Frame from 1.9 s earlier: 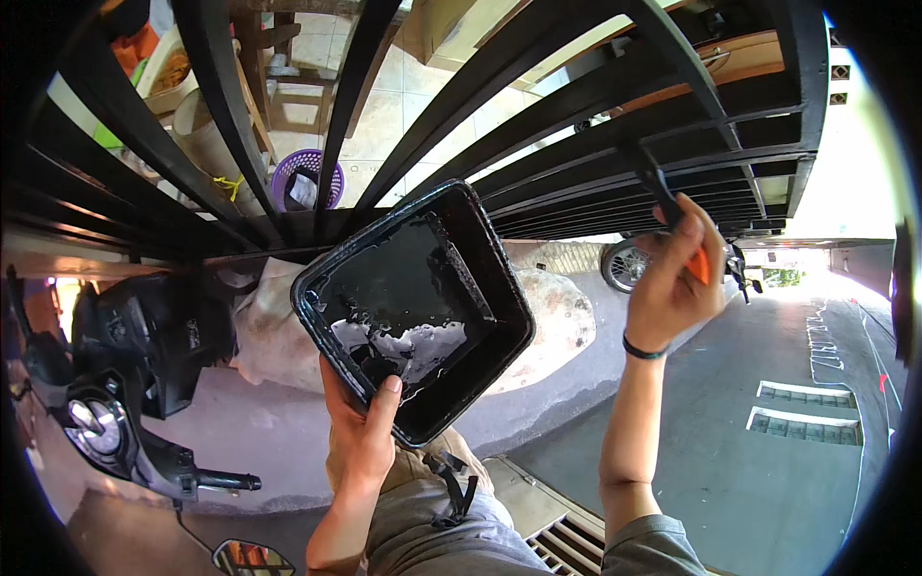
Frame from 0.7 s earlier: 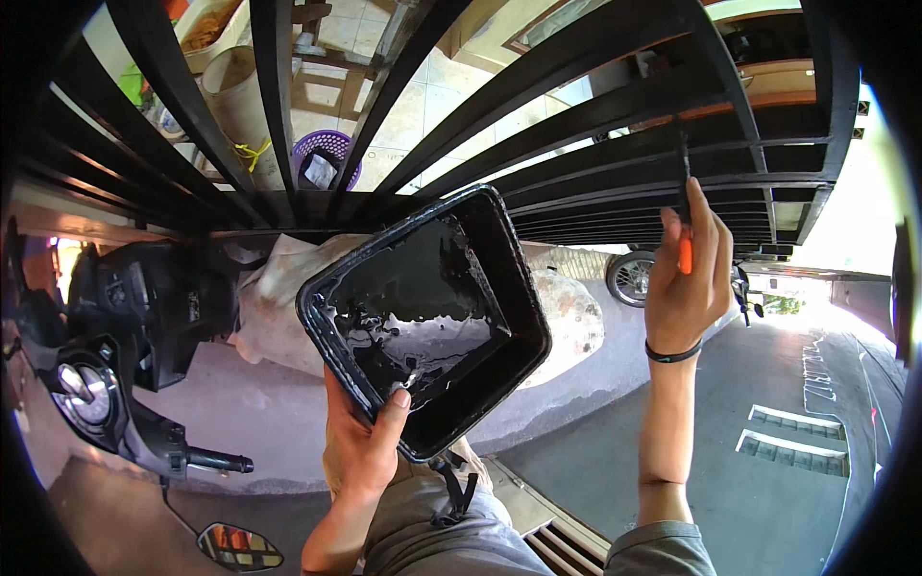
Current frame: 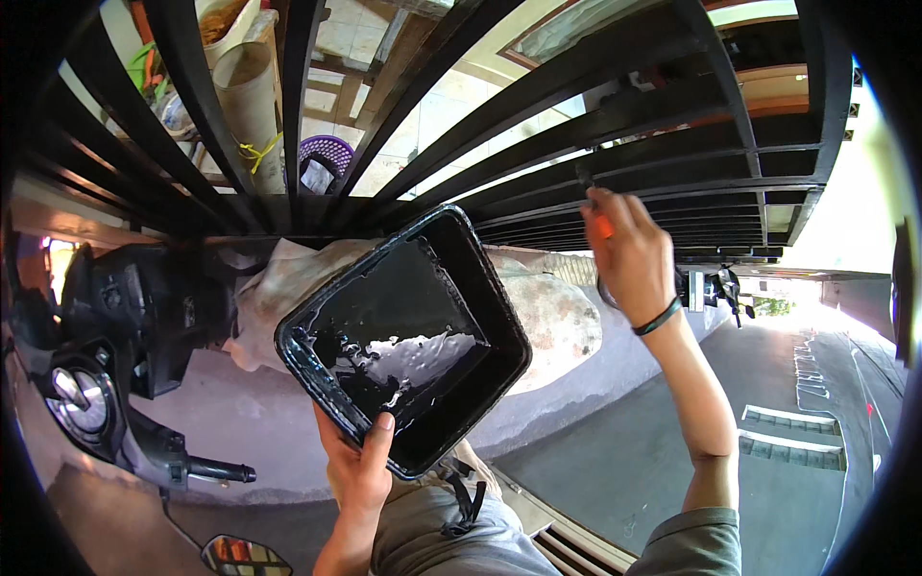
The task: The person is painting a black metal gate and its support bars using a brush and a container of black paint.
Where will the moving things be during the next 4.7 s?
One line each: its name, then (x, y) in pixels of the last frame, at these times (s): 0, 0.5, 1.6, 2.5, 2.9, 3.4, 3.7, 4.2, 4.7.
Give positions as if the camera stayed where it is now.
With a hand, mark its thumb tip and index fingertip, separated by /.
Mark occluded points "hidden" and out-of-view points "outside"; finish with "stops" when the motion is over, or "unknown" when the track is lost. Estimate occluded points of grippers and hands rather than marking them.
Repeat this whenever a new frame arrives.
black square paint container: (405, 340) (401, 345) (383, 352) (387, 353) (387, 357) (386, 363) (382, 367) (359, 382) (354, 394)
paintbrush with orange-tipped handle: (592, 196) (627, 200) (692, 187) (662, 206) (682, 198) (565, 205) (632, 180) (591, 179) (557, 183)
left hand: (382, 417)/(330, 369) (380, 424)/(329, 376) (362, 432)/(318, 385) (362, 435)/(321, 387) (364, 439)/(321, 390) (364, 444)/(321, 397) (362, 447)/(319, 403) (348, 464)/(306, 424) (346, 476)/(306, 436)
right hand: (599, 212)/(602, 195) (625, 218)/(630, 189) (686, 186)/(687, 176) (662, 220)/(670, 189) (675, 214)/(684, 181) (569, 215)/(574, 199) (621, 200)/(625, 171) (582, 190)/(588, 177) (553, 193)/(558, 181)

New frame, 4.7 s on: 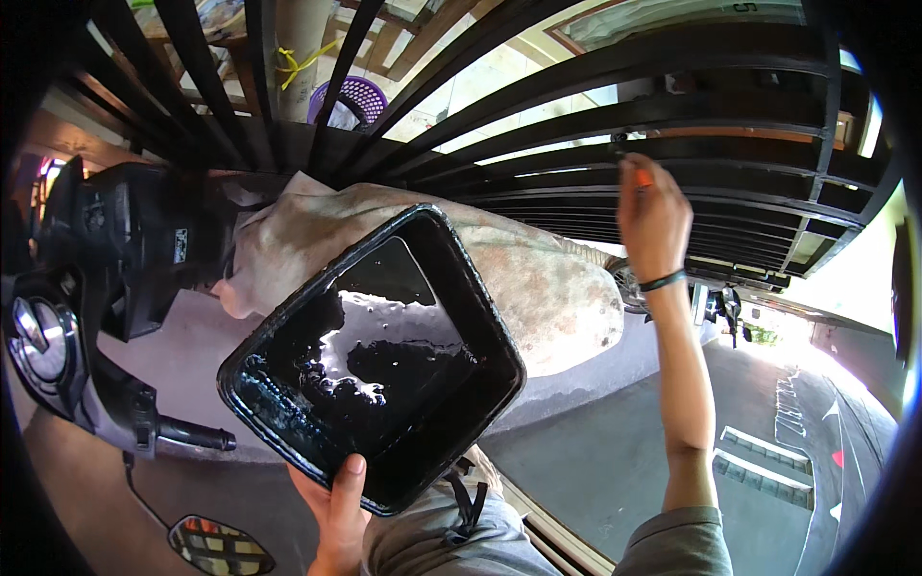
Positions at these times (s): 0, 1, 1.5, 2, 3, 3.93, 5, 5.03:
black square paint container: (373, 359) (360, 363) (362, 365) (354, 366) (379, 354) (385, 353) (395, 358) (395, 357)
paintbrush with orange-tipped handle: (632, 160) (632, 159) (687, 155) (649, 141) (744, 187) (776, 208) (782, 182) (784, 183)
left hand: (355, 460)/(305, 404) (348, 464)/(295, 411) (353, 467)/(296, 416) (344, 465)/(291, 417) (345, 456)/(295, 394) (345, 454)/(296, 396) (358, 458)/(306, 403) (359, 458)/(307, 403)
right hand: (628, 168)/(633, 158) (633, 163)/(635, 160) (680, 151)/(680, 154) (645, 134)/(649, 145) (732, 208)/(745, 180) (774, 226)/(783, 190) (766, 206)/(777, 177) (768, 205)/(779, 176)

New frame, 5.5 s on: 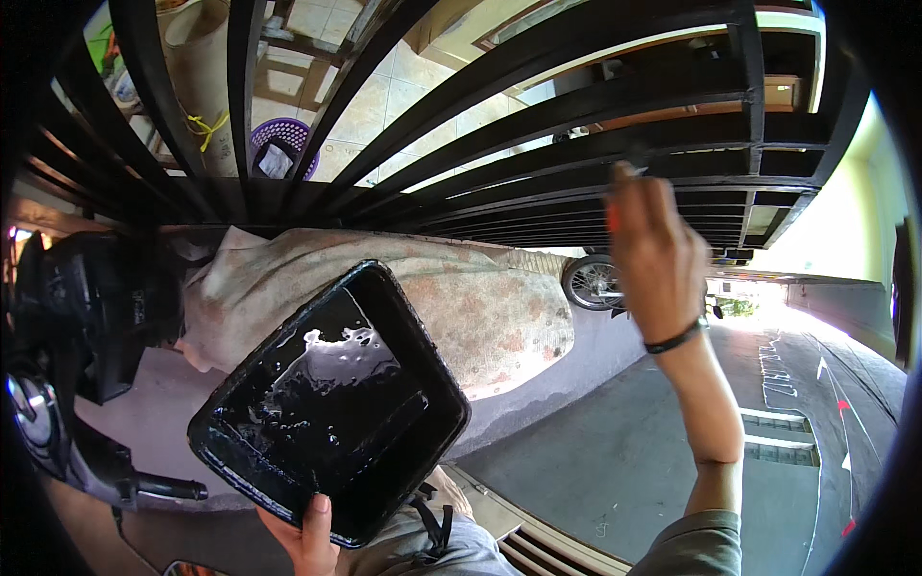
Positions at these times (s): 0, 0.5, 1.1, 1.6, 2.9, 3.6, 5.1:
black square paint container: (330, 403) (325, 406) (295, 413) (291, 422) (304, 423) (333, 406) (581, 327)
paintbrush with orange-tipped handle: (622, 183) (691, 160) (594, 179) (556, 161) (668, 191) (731, 258) (707, 334)
left hand: (313, 498)/(259, 455) (312, 505)/(259, 460) (285, 512)/(239, 465) (275, 523)/(238, 484) (290, 517)/(252, 467) (316, 495)/(263, 444) (569, 379)/(525, 326)
right hand: (625, 213)/(623, 172) (677, 165)/(680, 149) (581, 175)/(582, 169) (547, 152)/(556, 155) (645, 191)/(653, 169) (735, 273)/(741, 256) (724, 326)/(710, 326)

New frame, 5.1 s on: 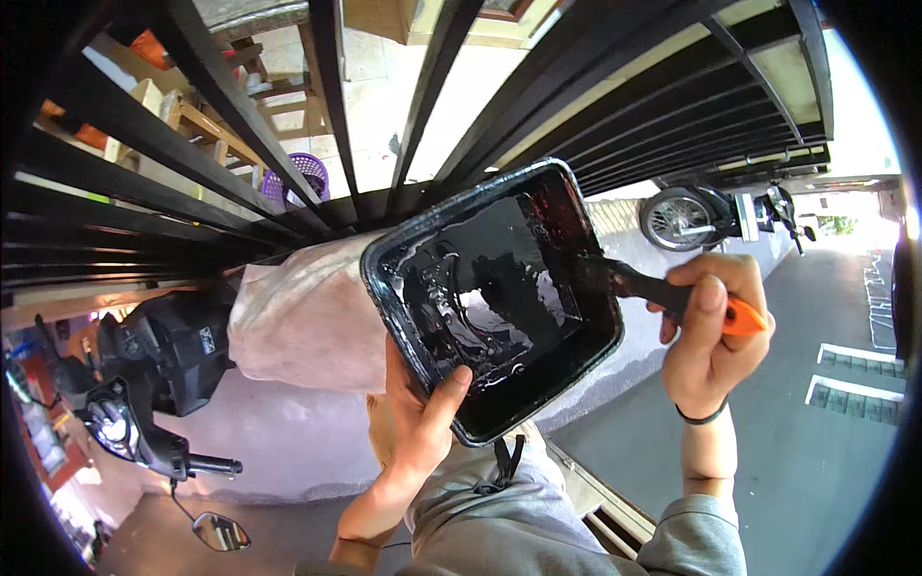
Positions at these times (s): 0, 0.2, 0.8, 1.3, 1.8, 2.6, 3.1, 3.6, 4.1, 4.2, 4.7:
black square paint container: (493, 300) (498, 295) (487, 296) (433, 299) (359, 349) (305, 360) (298, 363) (300, 367) (293, 370) stops
paintbrush with orange-tipped handle: (666, 294) (653, 280) (651, 272) (628, 211) (600, 39) (604, 25) (598, 41) (496, 121) (485, 140) (485, 127) (482, 133)
left hand: (464, 369)/(419, 310) (465, 365)/(424, 311) (456, 367)/(414, 312) (403, 368)/(366, 313) (330, 419)/(305, 369) (282, 429)/(263, 381) (276, 433)/(258, 383) (276, 437)/(261, 391) (269, 443)/(255, 400) stops
right hand: (694, 274)/(679, 275) (661, 257)/(656, 260) (692, 244)/(669, 254) (697, 229)/(664, 212) (611, 20)/(617, 18) (595, 37)/(600, 15) (592, 51)/(589, 28) (506, 134)/(508, 109) (486, 147)/(494, 129) (486, 133)/(495, 119) (490, 145)/(484, 123)

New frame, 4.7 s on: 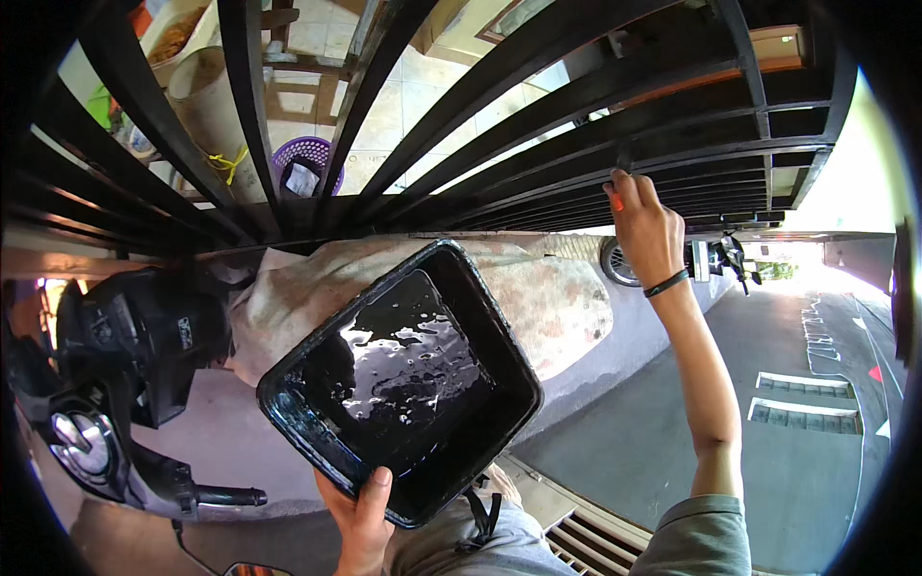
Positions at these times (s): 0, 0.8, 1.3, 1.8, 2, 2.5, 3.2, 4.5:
black square paint container: (401, 382) (406, 378) (408, 376) (412, 379) (413, 381) (412, 381) (416, 379) (430, 374)
paintbrush with orange-tipped handle: (619, 179) (693, 163) (717, 153) (691, 175) (691, 178) (701, 171) (699, 188) (650, 158)
left hand: (381, 472)/(332, 423) (379, 467)/(334, 422) (380, 468)/(338, 419) (385, 468)/(341, 420) (383, 470)/(342, 424) (387, 472)/(344, 420) (388, 470)/(345, 419) (402, 462)/(356, 415)
right hand: (622, 189)/(625, 173) (686, 169)/(693, 157) (702, 179)/(705, 151) (681, 193)/(688, 169) (672, 198)/(680, 174) (678, 190)/(690, 172) (674, 210)/(683, 187) (650, 159)/(654, 154)

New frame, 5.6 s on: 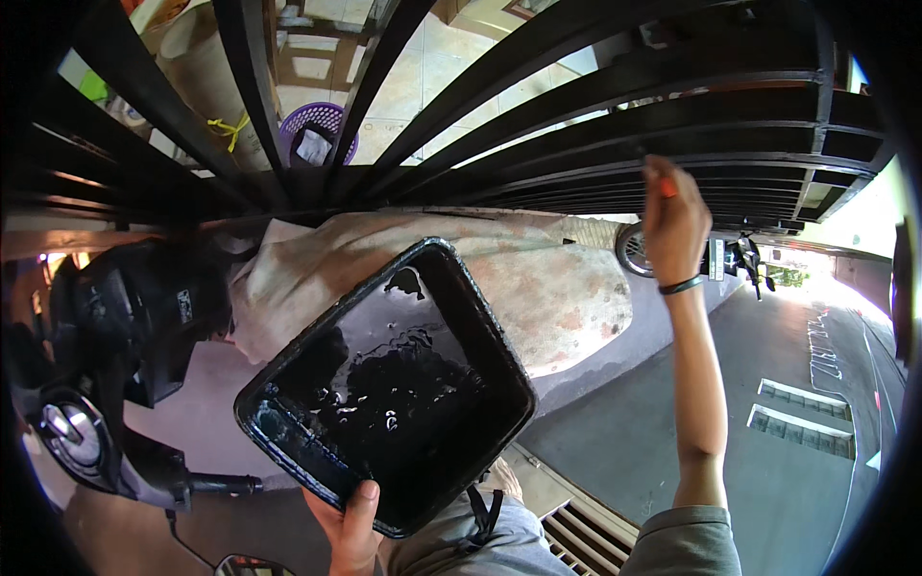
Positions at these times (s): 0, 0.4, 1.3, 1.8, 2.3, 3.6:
black square paint container: (385, 386) (381, 391) (392, 409) (414, 419) (413, 418) (403, 424)
paintbrush with orange-tipped handle: (654, 170) (663, 174) (719, 194) (720, 171) (756, 166) (670, 153)
left hand: (370, 487)/(316, 434) (369, 490)/(317, 439) (369, 505)/(322, 452) (392, 515)/(342, 459) (389, 515)/(336, 460) (385, 513)/(334, 465)
right hand: (655, 176)/(656, 163) (660, 184)/(665, 169) (709, 190)/(716, 180) (722, 176)/(727, 169) (746, 186)/(751, 164) (657, 177)/(663, 158)

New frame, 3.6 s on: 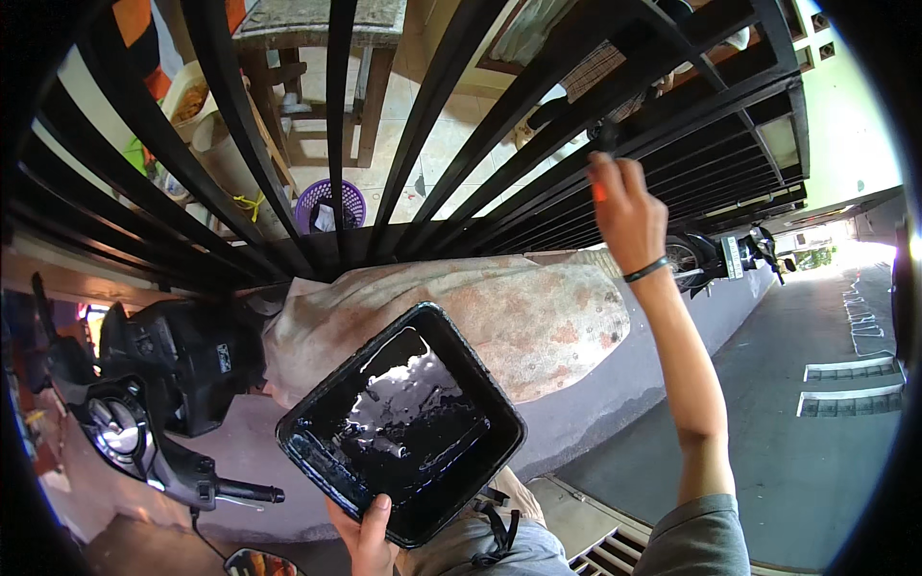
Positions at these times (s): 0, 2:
black square paint container: (401, 423) (775, 366)
paintbrush with orange-tipped handle: (602, 156) (786, 436)
left hand: (380, 500)/(341, 460) (777, 359)/(769, 352)
right hand: (598, 180)/(596, 162) (794, 452)/(788, 446)

